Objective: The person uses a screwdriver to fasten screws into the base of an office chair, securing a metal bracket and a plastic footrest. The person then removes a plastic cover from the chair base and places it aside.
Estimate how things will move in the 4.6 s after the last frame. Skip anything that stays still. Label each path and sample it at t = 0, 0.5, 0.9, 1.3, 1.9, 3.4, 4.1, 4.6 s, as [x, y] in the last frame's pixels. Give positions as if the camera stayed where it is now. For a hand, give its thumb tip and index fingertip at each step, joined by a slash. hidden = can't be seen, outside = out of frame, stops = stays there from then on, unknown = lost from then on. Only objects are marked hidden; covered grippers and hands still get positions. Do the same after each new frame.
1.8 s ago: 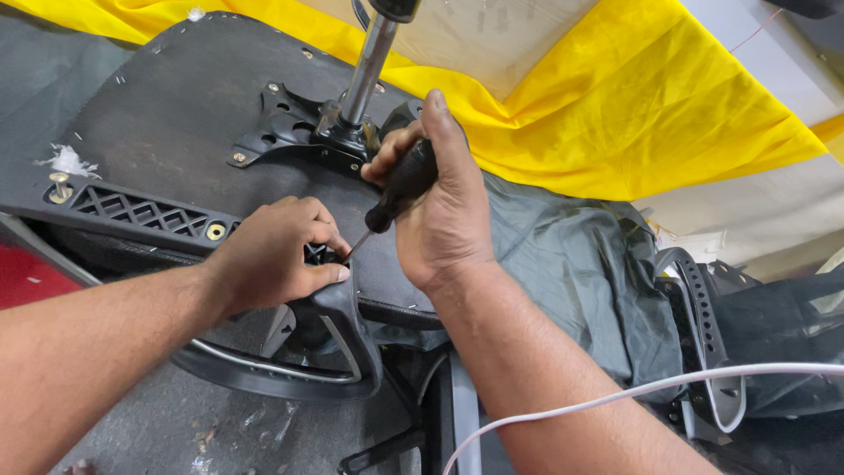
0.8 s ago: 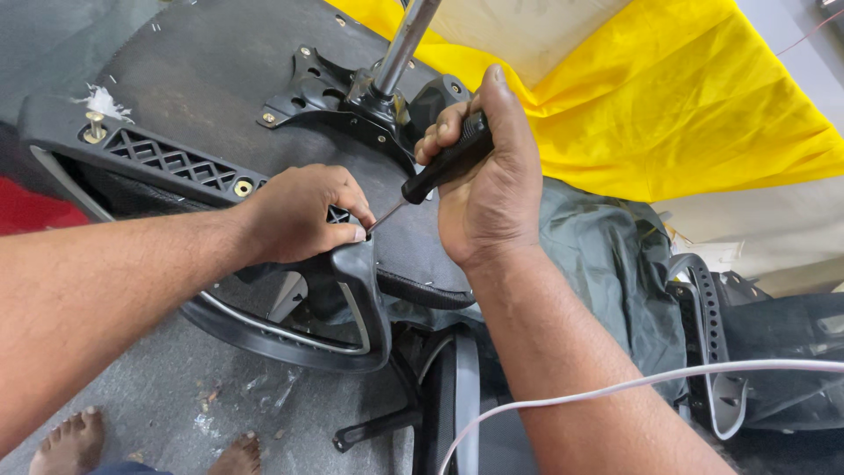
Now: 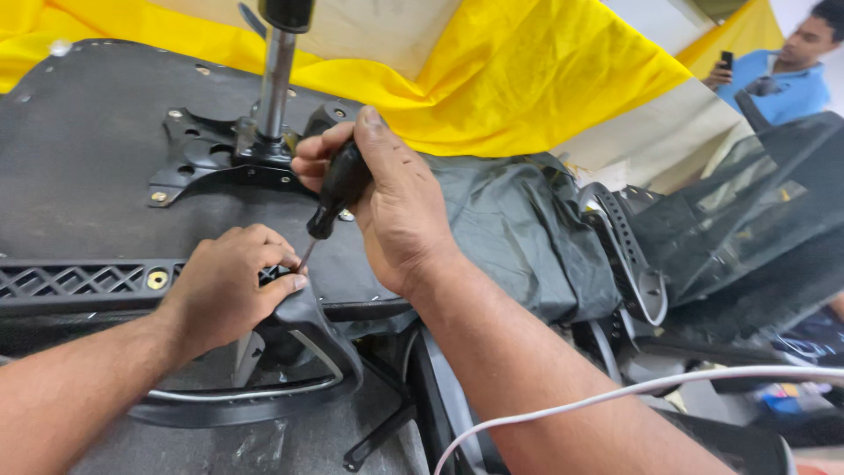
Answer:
black-handled screwdriver: [334, 198] [314, 205] [311, 215] [285, 213] [274, 206] [294, 228] [339, 223] [318, 216]
black plastic armrest with lattice bracket: [139, 314] [124, 287] [123, 298] [118, 299] [110, 299] [106, 310] [124, 312] [118, 316]
left hand: [300, 284]/[293, 271] [284, 275]/[281, 269] [288, 278]/[284, 272] [288, 280]/[283, 273] [286, 284]/[285, 271] [286, 292]/[286, 272] [299, 293]/[292, 288] [303, 293]/[287, 289]
right hand: [373, 113]/[326, 140] [352, 137]/[329, 149] [360, 134]/[332, 172] [315, 121]/[304, 160] [312, 111]/[291, 147] [301, 173]/[317, 150] [407, 155]/[375, 155] [333, 158]/[337, 141]

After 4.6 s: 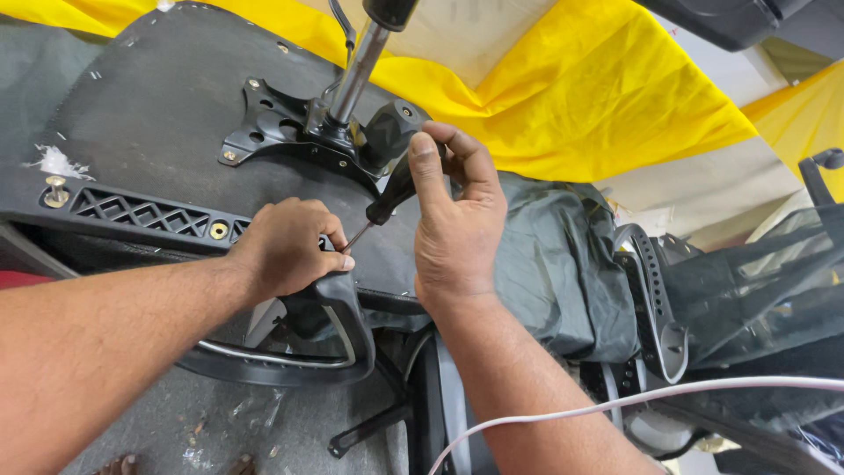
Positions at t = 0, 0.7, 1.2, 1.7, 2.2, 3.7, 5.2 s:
black-handled screwdriver: [394, 193] [395, 193] [392, 158] [138, 241] [81, 229] [69, 207] outside
black plastic armrest with lattice bracket: [185, 251] [196, 259] [156, 269] [192, 308] [110, 308] [85, 302] [109, 278]
left hand: [351, 267]/[336, 260] [353, 263]/[341, 254] [314, 258]/[309, 227] [54, 278]/[24, 217] outside [1, 259]/[4, 212] [6, 230]/[13, 215]
right hand: [423, 141]/[427, 125] [410, 156]/[425, 121] [340, 150]/[363, 149] [112, 284]/[126, 214] [45, 275]/[77, 215] outside/[40, 232] outside

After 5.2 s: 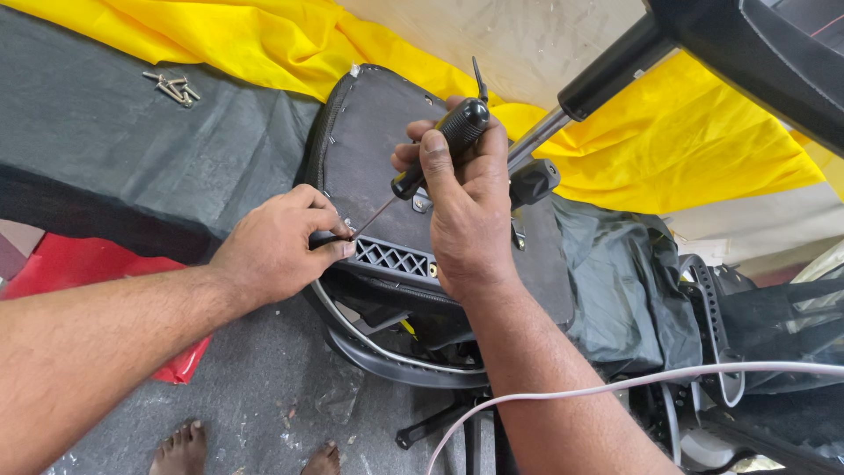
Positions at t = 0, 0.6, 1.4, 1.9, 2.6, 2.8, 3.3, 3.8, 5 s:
black-handled screwdriver: [421, 168] [396, 172] [390, 157] [393, 175] [406, 172] [420, 181] [408, 176] [370, 163] [384, 165]
left hand: [349, 250]/[344, 237] [353, 250]/[332, 238] [346, 247]/[341, 238] [350, 252]/[346, 238] [347, 255]/[347, 240] [341, 280]/[349, 214] [334, 272]/[347, 215] [339, 274]/[345, 220] [337, 284]/[344, 224]
right hand: [433, 140]/[446, 110] [405, 133]/[435, 69] [399, 143]/[424, 81] [404, 154]/[420, 80] [418, 133]/[438, 90] [424, 133]/[464, 87] [412, 130]/[454, 70] [349, 121]/[375, 53] [374, 130]/[414, 90]

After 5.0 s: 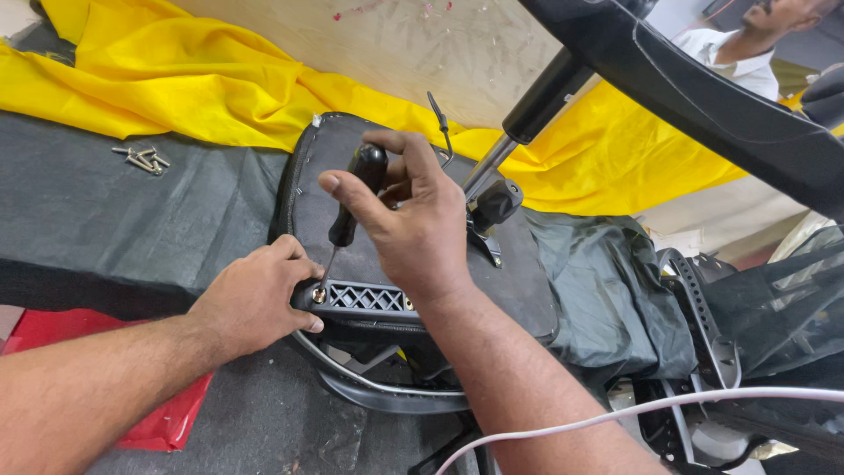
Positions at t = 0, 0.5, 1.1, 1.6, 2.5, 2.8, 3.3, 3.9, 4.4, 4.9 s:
black-handled screwdriver: [350, 214] [350, 213] [340, 215] [356, 221] [357, 225] [364, 222] stops
black plastic armrest with lattice bracket: [389, 327] [383, 329] [382, 330] [381, 332] [375, 328] [372, 331] [376, 330] stops
left hand: [323, 330]/[324, 272] [318, 332]/[320, 275] [314, 331]/[315, 277] [313, 331]/[319, 274] [309, 328]/[315, 269] [304, 327]/[314, 269] [309, 327]/[317, 270] stops
right hand: [336, 184]/[369, 145] [354, 200]/[351, 129] [339, 198]/[332, 133] [375, 194]/[378, 146] [336, 198]/[385, 159] [355, 198]/[390, 157] [358, 193]/[398, 153] [361, 194]/[403, 167] [388, 206]/[389, 151] [385, 204]/[395, 147]

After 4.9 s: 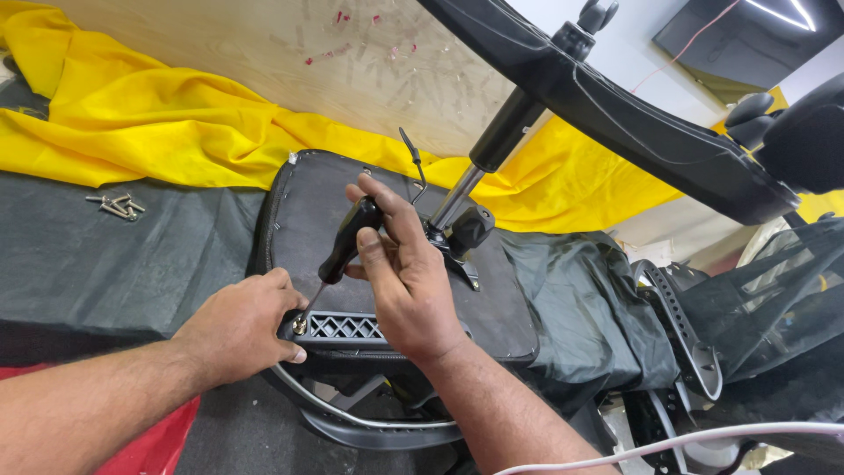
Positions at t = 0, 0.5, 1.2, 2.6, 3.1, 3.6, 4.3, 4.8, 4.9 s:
black-handled screwdriver: [342, 251] [350, 251] [344, 248] [344, 247] [329, 247] [343, 253] [373, 251] [358, 246] [363, 244]
black plastic armrest with lattice bracket: [369, 356] [373, 354] [377, 348] [379, 352] [380, 351] [385, 347] [396, 343] [391, 348] [388, 344]
metal screw with washer: [299, 325] [303, 324] [307, 320] [303, 323] [307, 325] [344, 328] [385, 325] [358, 325] [355, 325]
left hand: [303, 359]/[306, 306] [308, 356]/[313, 299] [314, 350]/[304, 279] [314, 352]/[305, 291] [316, 350]/[309, 294] [331, 347]/[303, 273] [327, 313]/[298, 327] [326, 319]/[307, 341] [318, 319]/[287, 337]
right hand: [359, 232]/[364, 179] [336, 227]/[367, 188] [353, 223]/[368, 177] [360, 224]/[357, 164] [332, 207]/[329, 161] [328, 224]/[332, 174] [356, 218]/[363, 174] [347, 216]/[362, 168] [354, 213]/[367, 144]

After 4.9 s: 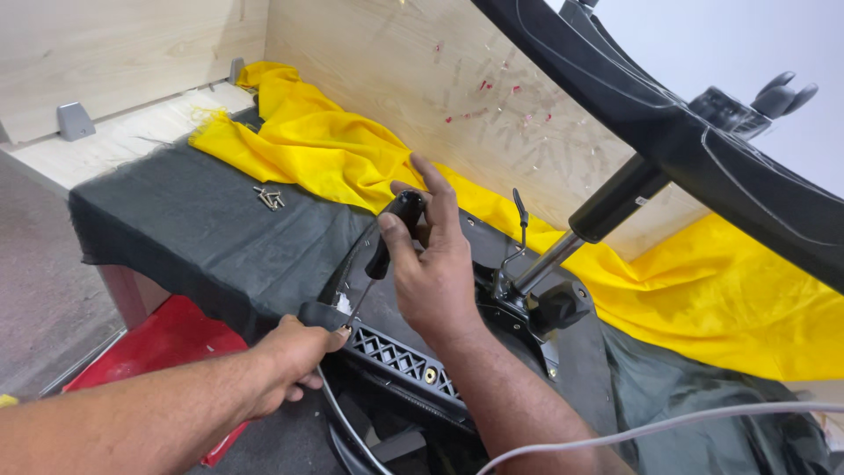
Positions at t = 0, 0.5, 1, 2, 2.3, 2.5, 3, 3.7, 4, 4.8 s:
black-handled screwdriver: [384, 251] [372, 253] [355, 246] [377, 235] [376, 236] [370, 233] [380, 237] [391, 229] [388, 233] [377, 236]
black plastic armrest with lattice bracket: [405, 389] [402, 390] [415, 369] [410, 361] [410, 361] [410, 359] [410, 361] stops
metal screw with washer: [346, 329] [335, 328] [357, 316] stops
left hand: [345, 330]/[316, 339] [339, 331]/[321, 347] [350, 313]/[327, 336] [349, 316]/[327, 329] [352, 316]/[327, 331] [351, 313]/[326, 332] [348, 315]/[329, 338] [346, 318]/[331, 335] stops
right hand: [383, 217]/[416, 156] [359, 237]/[387, 182] [334, 240]/[360, 186] [385, 221]/[386, 163] [363, 219]/[390, 165] [375, 212]/[376, 162] [363, 217]/[398, 139] [370, 195]/[400, 143] [402, 198]/[393, 146] [385, 216]/[378, 158]

